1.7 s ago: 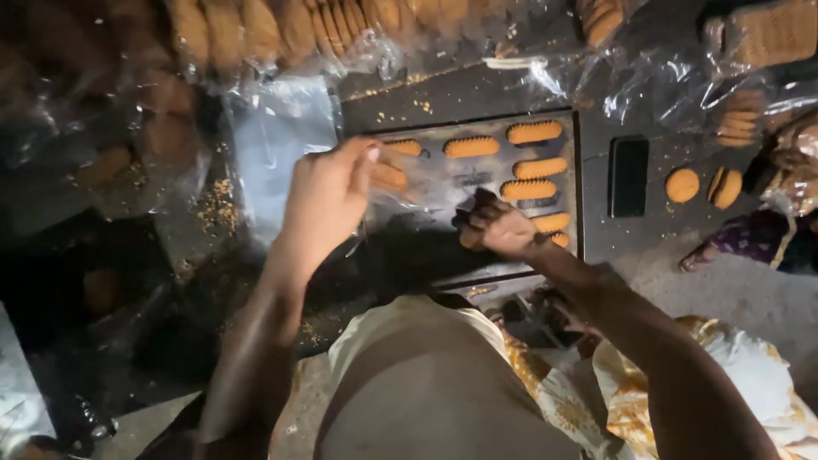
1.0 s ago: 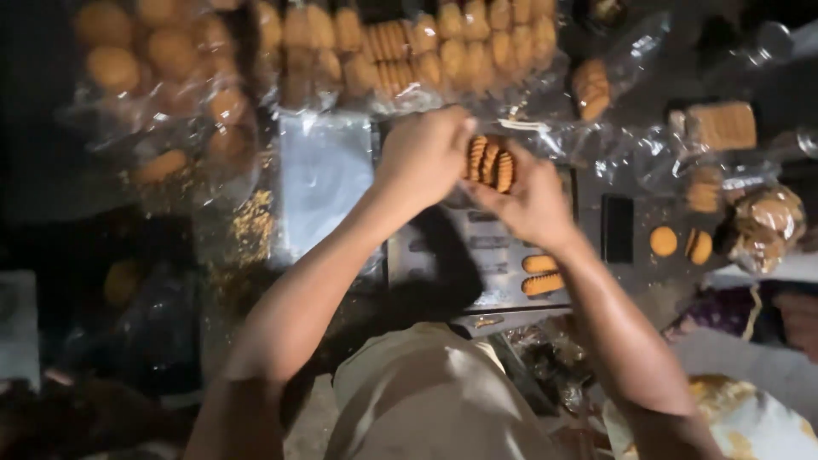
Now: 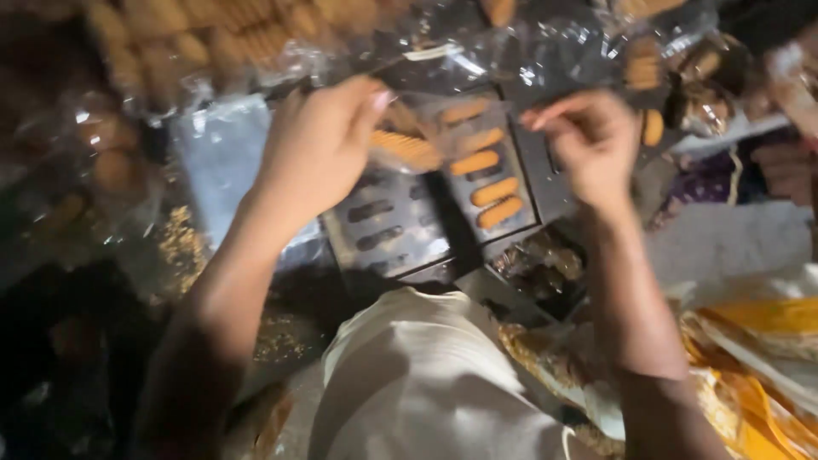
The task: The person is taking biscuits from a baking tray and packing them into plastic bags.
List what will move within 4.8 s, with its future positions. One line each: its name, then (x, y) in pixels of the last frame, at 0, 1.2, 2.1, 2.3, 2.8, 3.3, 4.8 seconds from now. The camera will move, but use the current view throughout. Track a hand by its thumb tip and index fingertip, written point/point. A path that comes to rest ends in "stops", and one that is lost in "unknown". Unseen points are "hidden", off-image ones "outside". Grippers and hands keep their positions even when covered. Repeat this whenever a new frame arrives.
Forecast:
clear plastic bag of biscuits: (412, 133) (369, 115) (384, 58) (380, 73) (374, 152) (389, 173) (405, 234)
stack of ridged biscuits: (488, 181) (466, 160) (480, 170) (479, 164) (402, 111) hidden hidden
left hand: (381, 96)/(383, 97) (327, 81)/(331, 84) (352, 6)/(352, 28) (352, 21)/(343, 37) (352, 76)/(356, 73) (391, 78)/(396, 78) (376, 233)/(373, 229)
right hand: (556, 126)/(552, 111) (471, 183)/(464, 166) (478, 182)/(472, 166) (477, 181)/(480, 146) (375, 147)/(405, 67) (402, 178)/(393, 147) (436, 229)/(449, 233)

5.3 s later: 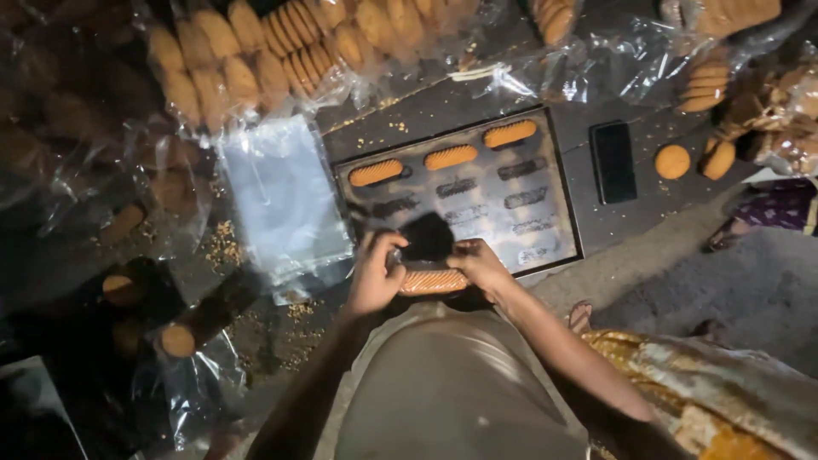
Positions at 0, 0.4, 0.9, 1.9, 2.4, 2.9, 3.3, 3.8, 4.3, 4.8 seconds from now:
clear plastic bag of biscuits: (432, 277) (429, 273) (363, 243) outside outside outside stops
clear plastic bag: (620, 61) (620, 61) (620, 61) (620, 61) (620, 61) (599, 73) (668, 148) (546, 217) (429, 291) (384, 361)
three oblong biscuits: (510, 133) (510, 133) (510, 133) (510, 133) (510, 133) (510, 133) (510, 133) (510, 133) (504, 143) (440, 160)
left hand: (400, 263)/(401, 242) (420, 285)/(409, 261) (330, 209)/(336, 212) outside outside (686, 59)/(688, 34) (680, 142)/(686, 128) (555, 245)/(554, 216) (418, 305)/(411, 307) (368, 373)/(368, 378)
right hand: (451, 262)/(451, 256) (453, 257)/(453, 263) (523, 312)/(520, 305) (672, 183)/(677, 197) (677, 194)/(683, 214) (674, 191)/(679, 206) (721, 214)/(737, 205) (557, 271)/(554, 254) (510, 160)/(510, 141) (451, 176)/(441, 153)

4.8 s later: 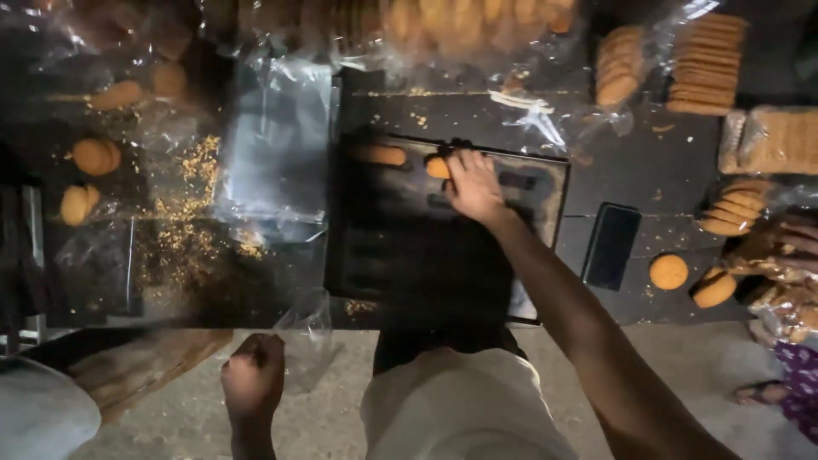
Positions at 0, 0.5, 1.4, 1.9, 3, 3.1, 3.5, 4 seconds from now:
clear plastic bag: (304, 335) (280, 318) (376, 296) (413, 295) (381, 374) (389, 391) (374, 457) outside
three oblong biscuits: (445, 167) (365, 148) (664, 174) (671, 188) stops
left hand: (277, 338)/(276, 343) (248, 316)/(249, 318) (353, 300)/(339, 295) (394, 300)/(380, 295) (346, 383)/(340, 379) (370, 405)/(365, 400) (388, 455)/(381, 453) outside
right hand: (449, 188)/(449, 161) (373, 164)/(369, 143) (654, 193)/(679, 184) (572, 253)/(625, 240) (569, 215)/(585, 212) (560, 220)/(575, 214) (410, 444)/(389, 443) outside

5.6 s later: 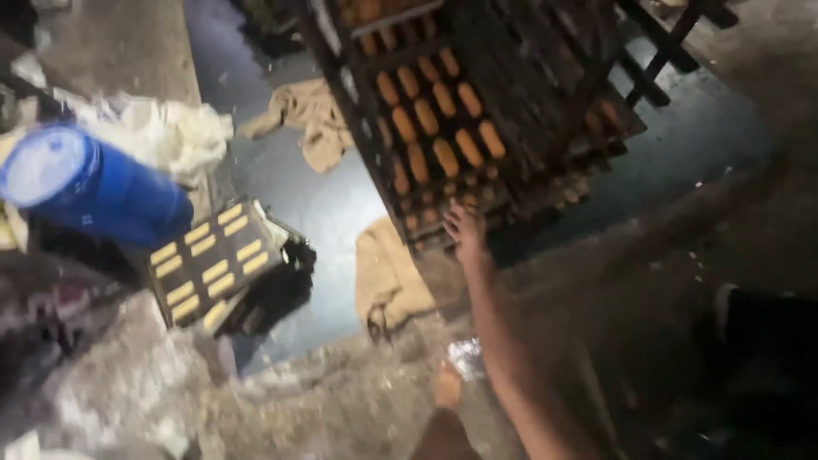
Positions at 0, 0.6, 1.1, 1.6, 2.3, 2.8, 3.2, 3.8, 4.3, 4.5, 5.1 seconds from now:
metal baking tray: (437, 125) (444, 211) outside outside hidden outside outside stops
right hand: (459, 206)/(458, 200) (470, 300)/(464, 302) outside outside unknown

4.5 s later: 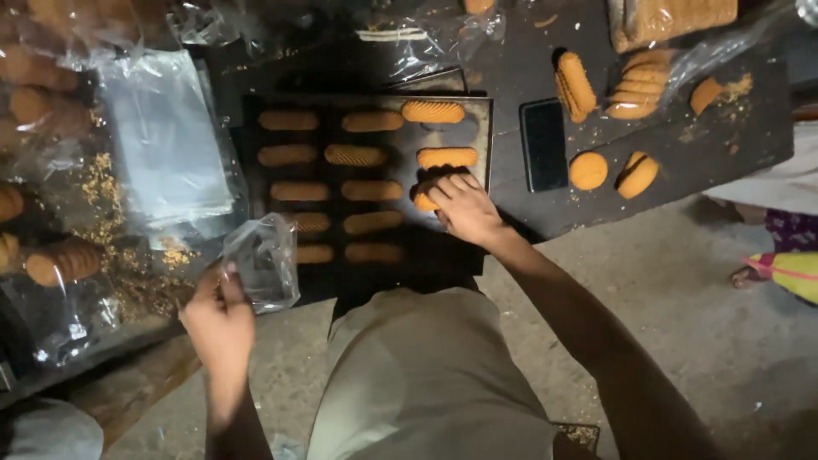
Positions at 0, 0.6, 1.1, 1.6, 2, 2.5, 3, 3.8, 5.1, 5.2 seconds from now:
clear plastic bag: (262, 262) (261, 266) (234, 230) (197, 209) (243, 245) (313, 192) (332, 213) (380, 197) (219, 191) (212, 199)
stack of four ridged biscuits: (432, 197) (441, 161) (432, 177) (423, 206) (414, 218) (421, 215) (362, 195) hidden hidden hidden
stack of ridged biscuits: (373, 222) (373, 222) (373, 222) (373, 222) (373, 222) (373, 222) (373, 222) (373, 222) (357, 218) (361, 220)
left hand: (228, 272)/(227, 266) (231, 279)/(232, 276) (206, 235)/(204, 218) (171, 205)/(176, 194) (216, 251)/(214, 233) (300, 192)/(303, 194) (347, 172)/(348, 175) (405, 255)/(407, 247) (160, 179)/(169, 161) (148, 183)/(156, 165)
right hand: (442, 209)/(436, 193) (446, 185)/(446, 166) (445, 194)/(448, 173) (419, 225)/(442, 194) (412, 241)/(427, 213) (426, 228)/(429, 206) (360, 213)/(372, 186) (389, 174)/(402, 157) (365, 233)/(356, 214) (365, 231)/(357, 213)

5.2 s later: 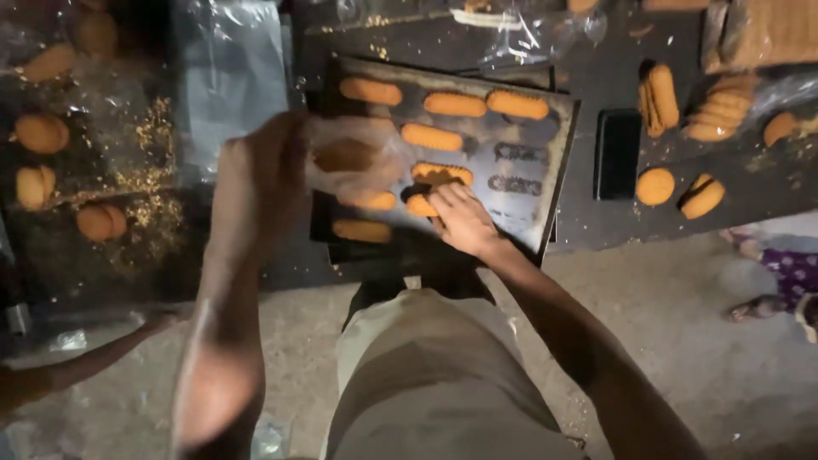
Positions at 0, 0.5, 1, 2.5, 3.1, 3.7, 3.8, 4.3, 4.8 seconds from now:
clear plastic bag: (355, 156) (288, 132) (305, 34) (394, 161) (439, 158) (394, 151) (390, 153) (370, 154) (199, 193)
stack of ridged biscuits: (427, 203) (436, 137) (524, 193) (504, 199) (568, 156) hidden hidden hidden hidden
left hand: (299, 129)/(307, 111) (245, 99)/(259, 95) outside (334, 130)/(349, 129) (419, 120)/(414, 139) (425, 63)/(430, 55) (426, 65)/(429, 55) (310, 106)/(314, 116) (144, 177)/(158, 162)
right hand: (435, 215)/(431, 195) (431, 151)/(440, 125) (501, 207)/(551, 179) (515, 192)/(499, 179) (492, 172)/(566, 107) (436, 135)/(427, 90) (421, 124)/(412, 76) (470, 185)/(471, 182) (366, 238)/(350, 220)

